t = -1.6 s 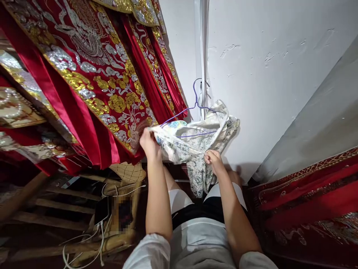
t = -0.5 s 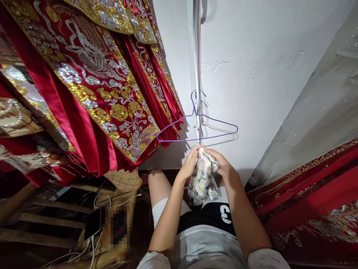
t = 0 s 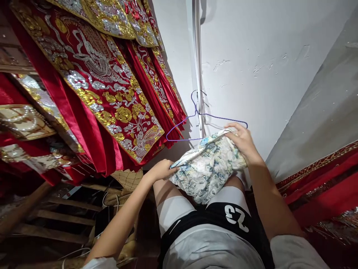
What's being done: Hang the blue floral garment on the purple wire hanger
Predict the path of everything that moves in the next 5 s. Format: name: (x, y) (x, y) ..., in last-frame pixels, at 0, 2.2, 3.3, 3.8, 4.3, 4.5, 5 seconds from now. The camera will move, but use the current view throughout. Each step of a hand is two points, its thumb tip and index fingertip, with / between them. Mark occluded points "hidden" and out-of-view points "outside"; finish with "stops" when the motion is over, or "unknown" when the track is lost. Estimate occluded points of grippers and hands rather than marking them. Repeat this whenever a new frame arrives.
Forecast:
blue floral garment: (208, 167) (205, 158) (190, 177) (181, 213) (200, 151) (199, 153) (196, 158)
purple wire hanger: (201, 124) (195, 121) (168, 144) (191, 186) (210, 115) (200, 126) (199, 124)
left hand: (181, 170)/(170, 173) (175, 117)/(172, 126) (174, 131)/(176, 138) (215, 162)/(220, 148) unknown
right hand: (223, 135)/(224, 131) (222, 120)/(213, 126) (216, 156)/(209, 154) unknown

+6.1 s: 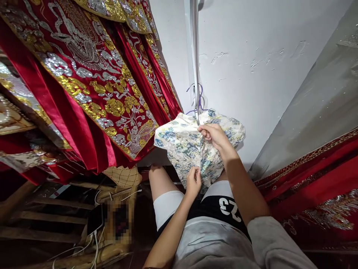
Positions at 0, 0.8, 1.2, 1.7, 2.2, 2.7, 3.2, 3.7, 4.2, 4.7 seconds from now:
blue floral garment: (199, 148) (196, 151) (203, 150) (208, 162) (202, 175) (192, 164) (194, 161) (202, 154) (204, 153) (217, 174)
purple wire hanger: (199, 112) (199, 112) (199, 112) (199, 112) (199, 112) (199, 112) (202, 122) (199, 118) (200, 113) (214, 136)
left hand: (201, 172)/(201, 173) (181, 112)/(184, 114) (172, 151)/(173, 155) (199, 155)/(200, 159) (200, 168)/(202, 167) (167, 160)/(162, 165) (170, 132)/(179, 125) (170, 124)/(177, 121) (181, 116)/(183, 116) (202, 126)/(201, 128)
right hand: (198, 126)/(200, 131) (199, 139)/(201, 146) (204, 157)/(205, 163) (203, 166)/(203, 160) (201, 169)/(199, 162) (210, 132)/(210, 132) (222, 143)/(220, 144) (235, 135)/(237, 129) unknown

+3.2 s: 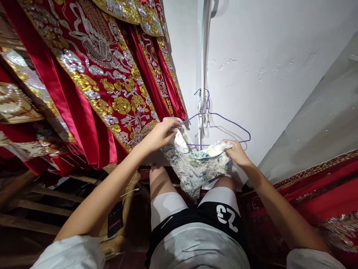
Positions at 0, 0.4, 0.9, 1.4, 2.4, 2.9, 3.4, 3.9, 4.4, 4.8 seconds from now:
blue floral garment: (195, 164) (203, 158) (205, 157) (217, 180) (168, 198) (191, 148) (193, 159) (191, 158) (200, 151) (199, 151)
purple wire hanger: (207, 127) (204, 122) (204, 118) (218, 142) (165, 154) (200, 112) (201, 121) stops
left hand: (173, 134)/(183, 127) (174, 126)/(180, 123) (185, 119)/(187, 119) (205, 130)/(204, 132) (177, 145)/(179, 129) (173, 166)/(173, 159) (181, 176)/(179, 174) (182, 179)/(172, 173) (205, 169)/(202, 165) (205, 173)/(201, 171)
right hand: (224, 149)/(222, 149) (238, 142)/(240, 136) unknown

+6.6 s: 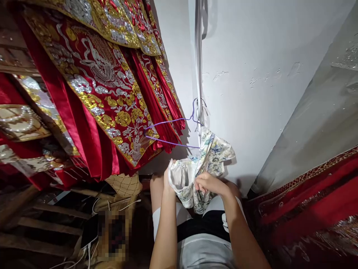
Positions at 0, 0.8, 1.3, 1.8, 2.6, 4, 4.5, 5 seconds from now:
blue floral garment: (201, 170) (198, 194) (196, 178) (197, 173) (196, 177) (196, 164) (205, 162) (212, 160)
purple wire hanger: (185, 132) (185, 132) (185, 132) (202, 133) (200, 134) (198, 125) stops
left hand: (176, 160)/(177, 164) (189, 166)/(196, 164) (172, 182)/(171, 183) (170, 158)/(168, 161) (166, 164)/(163, 165) (171, 138)/(175, 138) (169, 135)/(168, 136) (174, 132)/(176, 137)
right hand: (195, 180)/(197, 188) (193, 183)/(186, 177) (213, 147)/(206, 146) (215, 148)/(211, 151) (218, 150)/(212, 151) (222, 134)/(223, 125) (238, 136)/(234, 133) (238, 134)/(230, 142)

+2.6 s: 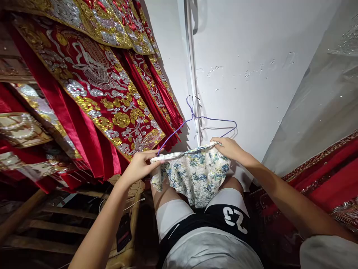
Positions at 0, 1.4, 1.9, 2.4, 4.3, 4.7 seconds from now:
blue floral garment: (195, 173) (195, 160) (204, 159) (210, 156) (193, 152) (196, 158)
purple wire hanger: (196, 131) (195, 122) (194, 124) (193, 124) (212, 116) (198, 129)
left hand: (164, 163)/(162, 164) (169, 137)/(173, 137) (166, 134)/(166, 135) (171, 131)/(174, 136) (155, 149)/(172, 147) unknown
right hand: (215, 146)/(210, 147) (219, 130)/(220, 121) (234, 131)/(230, 128) (234, 129)/(226, 137) (223, 137)/(230, 113) (219, 142)/(218, 119)

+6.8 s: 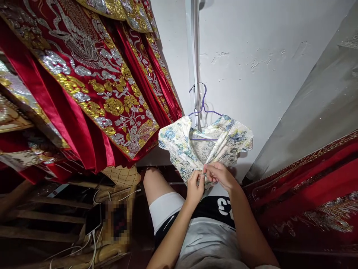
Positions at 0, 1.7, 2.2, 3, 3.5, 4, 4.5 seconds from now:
blue floral garment: (205, 149) (202, 160) (207, 178) (197, 163) (198, 159) (198, 160) (191, 162)
left hand: (204, 175)/(205, 180) (170, 153)/(171, 156) (215, 166)/(215, 156) (177, 168)/(169, 172) (166, 147)/(164, 150) (165, 140)/(160, 143) (172, 127)/(181, 119)
right hand: (202, 163)/(204, 173) (205, 163)/(210, 172) (214, 149)/(203, 160) (215, 131)/(212, 125) (222, 137)/(223, 141) (221, 140)/(221, 145) (215, 149)/(210, 144)

